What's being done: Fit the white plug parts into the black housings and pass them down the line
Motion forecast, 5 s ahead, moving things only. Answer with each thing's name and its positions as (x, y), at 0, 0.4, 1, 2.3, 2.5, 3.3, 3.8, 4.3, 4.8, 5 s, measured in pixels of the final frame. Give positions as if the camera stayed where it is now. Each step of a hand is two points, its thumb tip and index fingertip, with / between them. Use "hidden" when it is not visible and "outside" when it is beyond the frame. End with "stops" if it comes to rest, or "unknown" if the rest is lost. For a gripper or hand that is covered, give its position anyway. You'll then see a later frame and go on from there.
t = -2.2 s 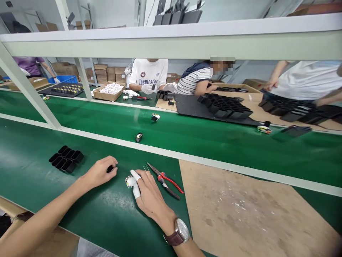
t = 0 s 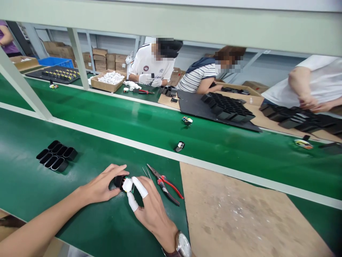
metal tweezers: (146, 173) (146, 173) (146, 173) (146, 173) (146, 173) (143, 174) (132, 179) stops
right hand: (135, 192)/(133, 177) (134, 191)/(133, 174) (134, 192)/(134, 173) (126, 195)/(122, 186) (130, 193)/(123, 183) (152, 186)/(143, 176) (143, 189)/(134, 185) (143, 190)/(136, 191) (141, 193)/(133, 192) (142, 192)/(136, 195)

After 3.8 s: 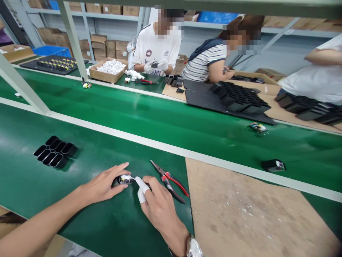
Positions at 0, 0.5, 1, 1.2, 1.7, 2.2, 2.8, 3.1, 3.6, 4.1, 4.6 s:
black plastic housing: (122, 181) (123, 183) (124, 184) (123, 183) (122, 185) (118, 182) (116, 183) (118, 185) (134, 187) (129, 175) (137, 154)
white plug part with circuit board: (126, 178) (128, 181) (128, 183) (127, 182) (127, 183) (122, 180) (120, 181) (124, 184) (130, 172) (135, 162) (140, 153)
metal tweezers: (134, 179) (135, 179) (135, 180) (135, 179) (142, 177) (150, 178) (150, 178) (150, 178) (140, 174) (144, 172) (156, 166)
left hand: (124, 185)/(129, 162) (124, 187)/(130, 164) (125, 188)/(132, 166) (124, 186)/(130, 164) (125, 190)/(131, 165) (125, 189)/(131, 165) (125, 189)/(131, 166) (124, 191)/(131, 168) (124, 181)/(123, 178) (115, 157)/(113, 158) (123, 149)/(122, 146)
right hand: (146, 188)/(137, 184) (146, 188)/(138, 189) (144, 191)/(136, 191) (145, 191)/(139, 193) (149, 186)/(140, 177) (134, 190)/(127, 179) (134, 191)/(129, 181) (138, 189)/(134, 178) (149, 184)/(142, 176) (154, 181)/(146, 177) (152, 179)/(145, 176)

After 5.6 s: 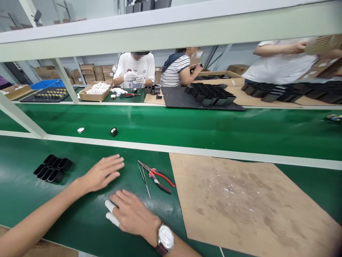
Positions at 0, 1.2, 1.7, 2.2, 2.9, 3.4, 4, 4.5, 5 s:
white plug part with circuit board: (81, 130) (97, 129) (116, 151) (125, 174) (125, 174) (125, 174) (125, 174) (122, 178) (121, 174)
black plastic housing: hidden hidden hidden (60, 176) (60, 176) (60, 176) (68, 179) (105, 172) (106, 178)
left hand: (116, 170)/(123, 160) (103, 139)/(104, 132) (119, 153)/(121, 144) (122, 187)/(120, 163) (123, 187)/(123, 166) (90, 175)/(90, 161) (70, 180)/(68, 182) (110, 173)/(106, 174) (112, 185)/(110, 167)
right hand: (108, 216)/(115, 212) (111, 208)/(106, 196) (105, 232)/(111, 218) (102, 232)/(106, 220) (106, 229)/(106, 218) unknown

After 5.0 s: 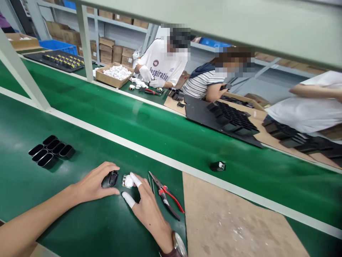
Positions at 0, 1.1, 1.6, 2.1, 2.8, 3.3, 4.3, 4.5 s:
metal tweezers: (151, 183) (151, 183) (151, 183) (151, 183) (151, 183) (151, 183) (138, 184) (133, 183)
white plug part with circuit board: (128, 181) (131, 191) (128, 194) (128, 192) (127, 189) (122, 187) stops
black plastic housing: (110, 179) (113, 182) (118, 186) (120, 186) (117, 190) stops
left hand: (117, 191)/(119, 170) (115, 188)/(124, 167) (116, 189)/(126, 170) (118, 189)/(129, 170) (120, 195)/(129, 172) (120, 195)/(127, 170) stops
right hand: (128, 191)/(130, 173) (135, 197)/(134, 184) (134, 202)/(136, 188) (132, 200)/(134, 183) (132, 203)/(131, 191) (125, 203)/(123, 190) (148, 194)/(139, 187) (137, 196)/(131, 184)

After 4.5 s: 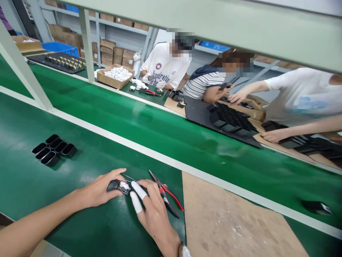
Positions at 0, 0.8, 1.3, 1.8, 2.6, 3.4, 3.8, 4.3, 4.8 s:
metal tweezers: (134, 181) (138, 179) (138, 179) (138, 179) (142, 177) (133, 184) stops
white plug part with circuit board: (124, 187) (123, 187) (122, 187) (125, 187) (117, 171) (120, 177) (121, 180) (122, 181) (123, 182)
black plastic housing: (117, 187) (116, 186) (116, 186) (118, 186) (115, 174) (115, 180) (117, 182) stops
left hand: (120, 190)/(126, 170) (121, 190)/(127, 172) (122, 190)/(127, 170) (121, 191)/(125, 170) (115, 176)/(118, 158) (116, 181)/(124, 167) (115, 183)/(127, 169) (116, 183)/(127, 170) (118, 184)/(127, 170)
right hand: (137, 194)/(131, 181) (132, 197)/(125, 181) (130, 196)/(121, 181) (144, 190)/(140, 176) (150, 199)/(141, 181) (143, 191)/(137, 186) (146, 195)/(137, 195) (145, 197)/(136, 191) (145, 198)/(136, 190)

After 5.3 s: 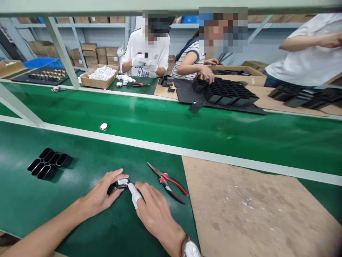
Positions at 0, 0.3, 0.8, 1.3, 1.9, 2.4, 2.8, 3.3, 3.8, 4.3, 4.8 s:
metal tweezers: (129, 183) (129, 182) (132, 183) (145, 182) (145, 182) (145, 182) (145, 182) (145, 182) (145, 182) (134, 178) (138, 173)
white plug part with circuit board: (122, 183) (123, 184) (124, 184) (121, 184) (122, 184) (124, 187) (123, 186) (122, 187) (123, 188) stops
black plastic housing: (118, 186) (119, 187) (119, 187) (116, 186) (121, 185) (124, 189) stops
white plug part with circuit board: (104, 126) (104, 126) (104, 126) (104, 126) (104, 126) (145, 134) (143, 140) (145, 140) (141, 146) (114, 166) (114, 166)
left hand: (119, 188)/(122, 169) (119, 188)/(122, 168) (120, 189)/(122, 167) (119, 188)/(121, 166) (125, 151)/(129, 139) (140, 136)/(143, 130) (129, 145)/(131, 139) (145, 147)/(148, 137) (141, 153)/(144, 138) (114, 192)/(120, 184) (116, 195)/(124, 194)
right hand: (140, 196)/(133, 196) (140, 197)/(134, 200) (143, 192)/(136, 195) (131, 190)/(123, 180) (127, 193)/(123, 182) (129, 193)/(125, 184) (128, 193)/(126, 182) (129, 194)/(124, 185) (130, 194)/(125, 184) (137, 189)/(133, 178) (150, 185)/(141, 180)

